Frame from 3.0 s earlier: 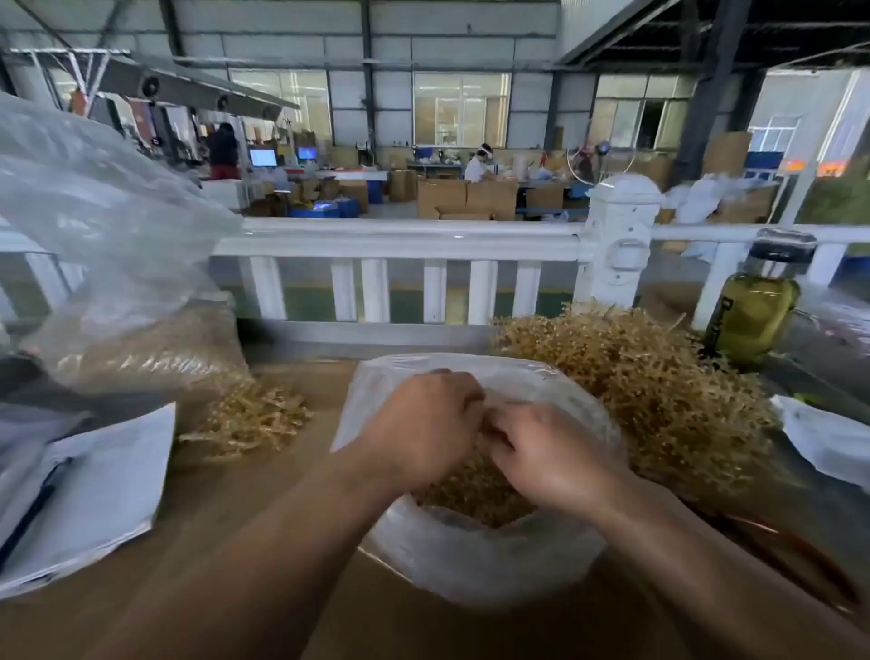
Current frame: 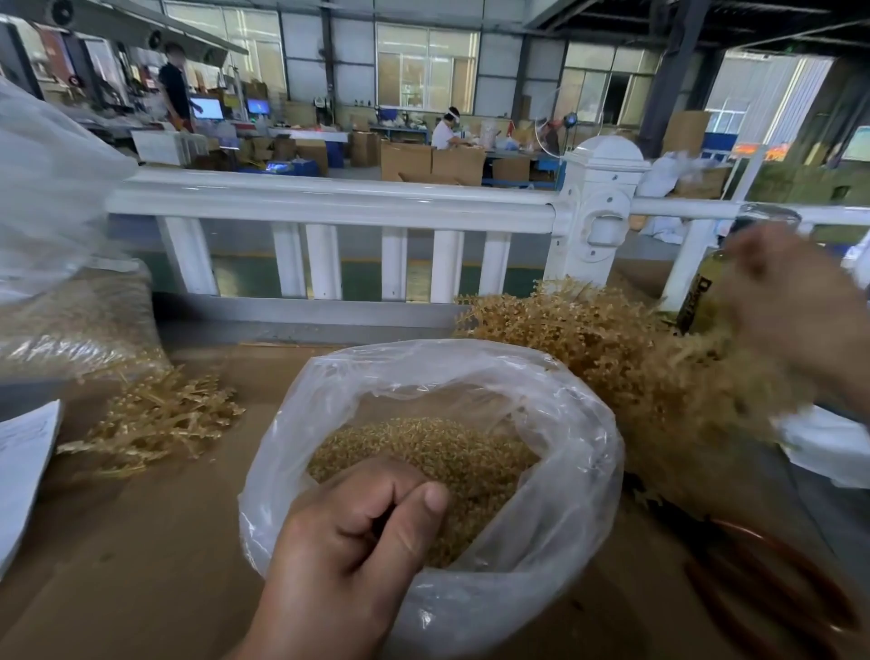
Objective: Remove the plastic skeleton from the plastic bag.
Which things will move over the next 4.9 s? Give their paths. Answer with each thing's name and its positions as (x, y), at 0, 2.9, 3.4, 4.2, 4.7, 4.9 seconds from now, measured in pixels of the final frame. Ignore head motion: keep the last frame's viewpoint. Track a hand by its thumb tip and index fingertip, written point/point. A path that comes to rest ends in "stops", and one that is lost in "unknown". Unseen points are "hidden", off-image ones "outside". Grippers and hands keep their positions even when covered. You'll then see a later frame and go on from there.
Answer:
branched amber plastic skeleton: (720, 374) hidden (501, 427) (390, 371) (546, 438) (530, 450)
amber plastic skeleton with ring: hidden hidden outside (411, 616) hidden hidden

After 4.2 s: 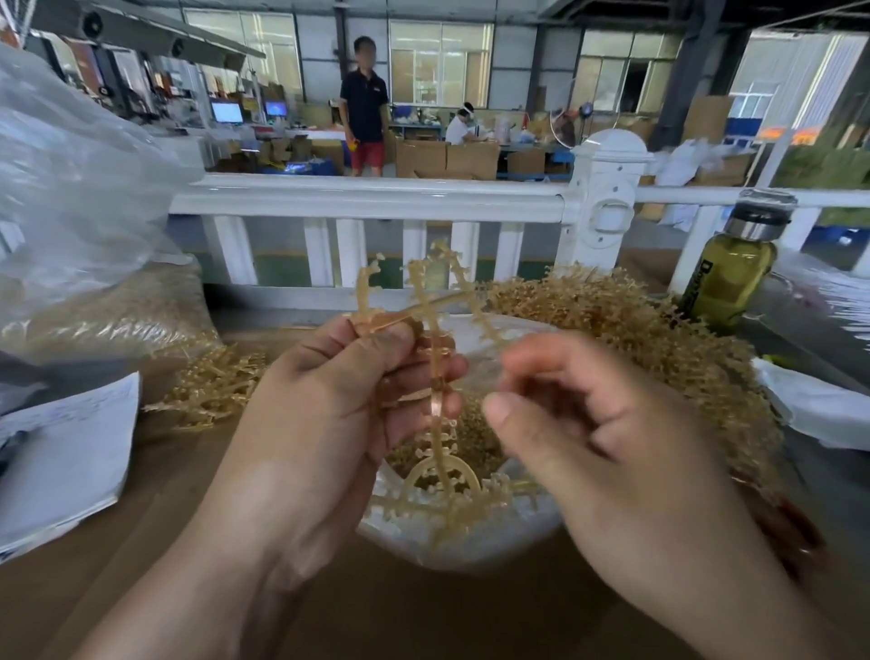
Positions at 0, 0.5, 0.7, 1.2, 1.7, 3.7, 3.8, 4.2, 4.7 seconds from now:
red-handled scissors: (778, 528) (778, 528) (778, 528) (778, 528) (778, 528) (778, 528) (778, 528) (778, 528) (697, 491)
branched amber plastic skeleton: (424, 320) (534, 346) (524, 356) (502, 380) (497, 405) (466, 416) (463, 424) (483, 432) (467, 419)
amber plastic skeleton with ring: (443, 490) hidden hidden hidden (380, 400) hidden hidden (314, 438) (295, 416)
left hand: (410, 335)/(428, 334) (467, 370)/(499, 342) unknown
right hand: (495, 407)/(491, 380) (638, 265)/(474, 323) unknown

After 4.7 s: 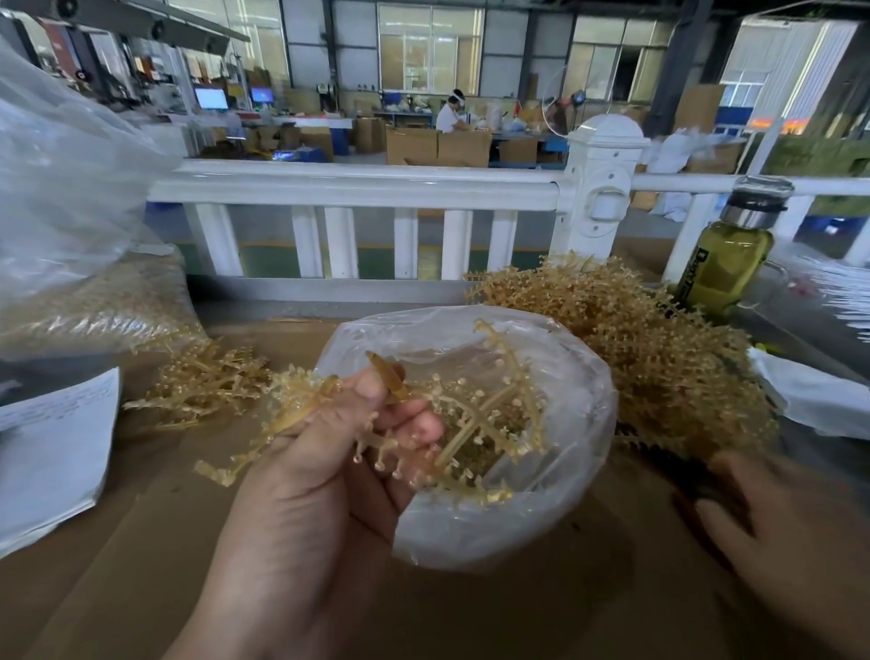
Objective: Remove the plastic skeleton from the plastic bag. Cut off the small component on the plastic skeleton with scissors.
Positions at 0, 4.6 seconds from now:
red-handled scissors: (696, 483) (476, 472)
branched amber plastic skeleton: (462, 415) (493, 411)
amber plastic skeleton with ring: (279, 415) (342, 388)
left hand: (380, 384)/(413, 386) (439, 372)/(451, 370)
right hand: (679, 491)/(683, 461) (490, 427)/(442, 498)

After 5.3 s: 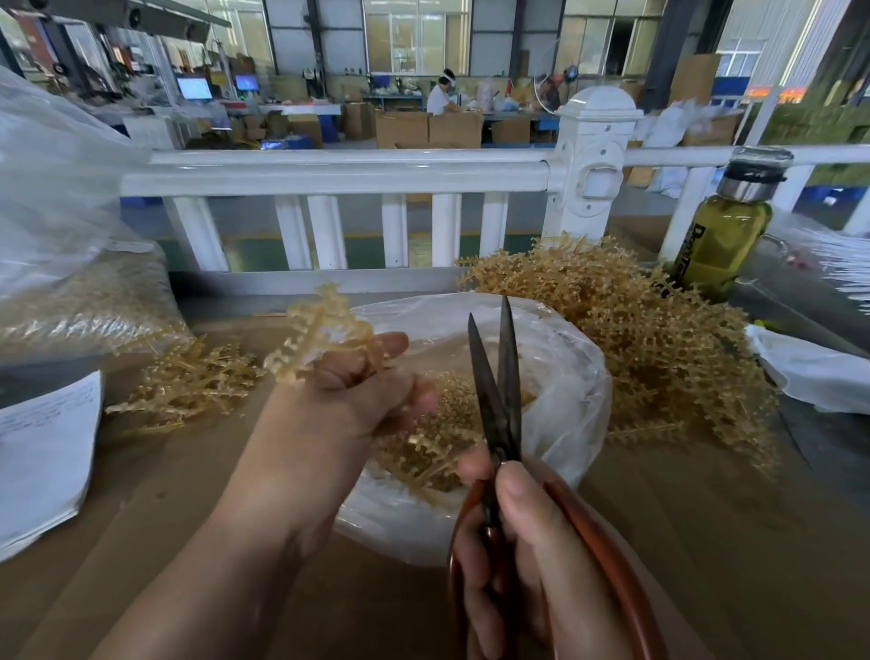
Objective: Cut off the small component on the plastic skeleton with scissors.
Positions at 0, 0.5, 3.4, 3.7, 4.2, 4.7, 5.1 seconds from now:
red-handled scissors: (508, 483) hidden (556, 376) (542, 355) (547, 363) (545, 370) (559, 350)
branched amber plastic skeleton: (432, 449) (432, 449) (411, 337) (426, 373) (414, 329) (485, 421) (448, 386)
amber plastic skeleton with ring: (319, 337) hidden (199, 443) stops

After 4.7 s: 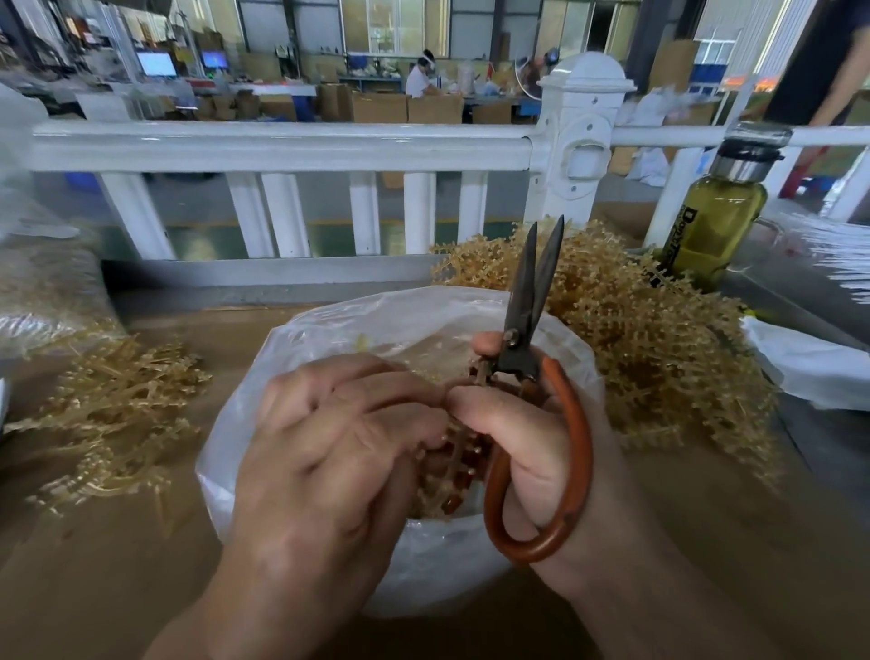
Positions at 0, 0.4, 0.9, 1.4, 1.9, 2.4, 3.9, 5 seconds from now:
red-handled scissors: (527, 381) (544, 358) (501, 370) (477, 432) (475, 455) (470, 465) stops
branched amber plastic skeleton: (455, 442) (411, 401) (392, 426) (233, 353) (235, 354) (263, 366) (261, 370) (251, 369)
left hand: (414, 426)/(447, 407) (370, 395)/(330, 336) (442, 442)/(449, 449) (265, 346)/(275, 343) (270, 343)/(267, 356) (292, 357)/(292, 355) (297, 359)/(304, 357) (291, 357)/(298, 358)
right hand: (449, 411)/(465, 343) (457, 394)/(481, 315) (431, 416)/(443, 329) (422, 501)/(420, 377) (421, 531)/(435, 376) (405, 511)/(431, 392) (419, 502)/(446, 404) (422, 490)/(448, 450)

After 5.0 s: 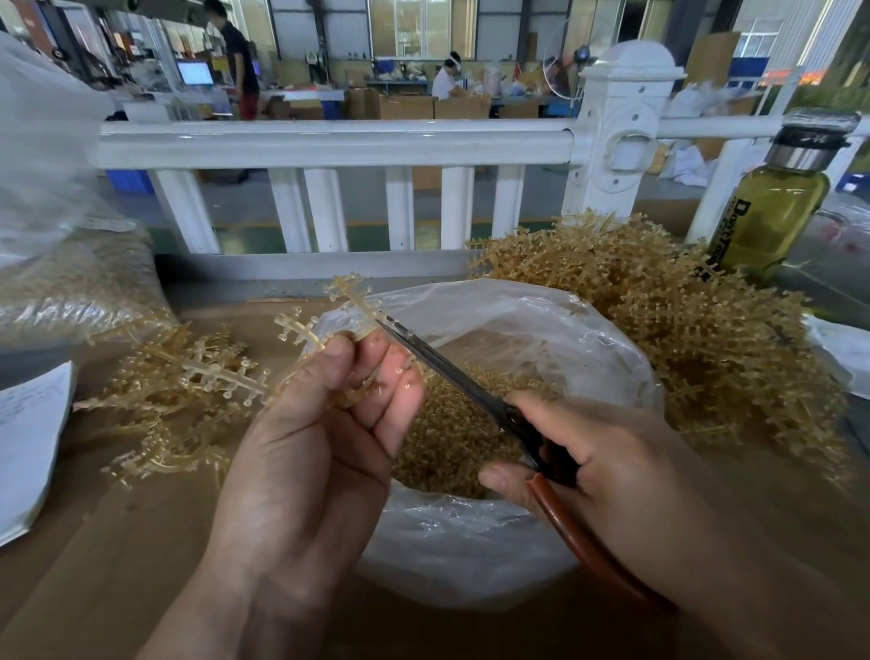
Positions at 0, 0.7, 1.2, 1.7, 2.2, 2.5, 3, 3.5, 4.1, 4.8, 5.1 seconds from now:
branched amber plastic skeleton: (315, 348) (329, 351) (326, 352) (339, 354) (335, 353) (337, 353) (357, 360) (358, 359) (358, 361) (332, 349) (341, 350)
left hand: (352, 338)/(360, 339) (366, 344)/(372, 348) (363, 346)/(367, 345) (373, 350)/(383, 350) (372, 349)/(378, 349) (374, 349)/(379, 345) (395, 358)/(403, 352) (394, 359)/(405, 357) (392, 358)/(402, 359) (370, 349)/(377, 350) (379, 354)/(388, 343)
right hand: (487, 470)/(504, 436) (493, 474)/(500, 431) (490, 471)/(497, 430) (493, 471)/(507, 440) (488, 468)/(504, 436) (493, 474)/(504, 431) (492, 469)/(497, 422) (487, 464)/(507, 434) (493, 466)/(508, 433) (501, 484)/(501, 403) (495, 486)/(493, 416)

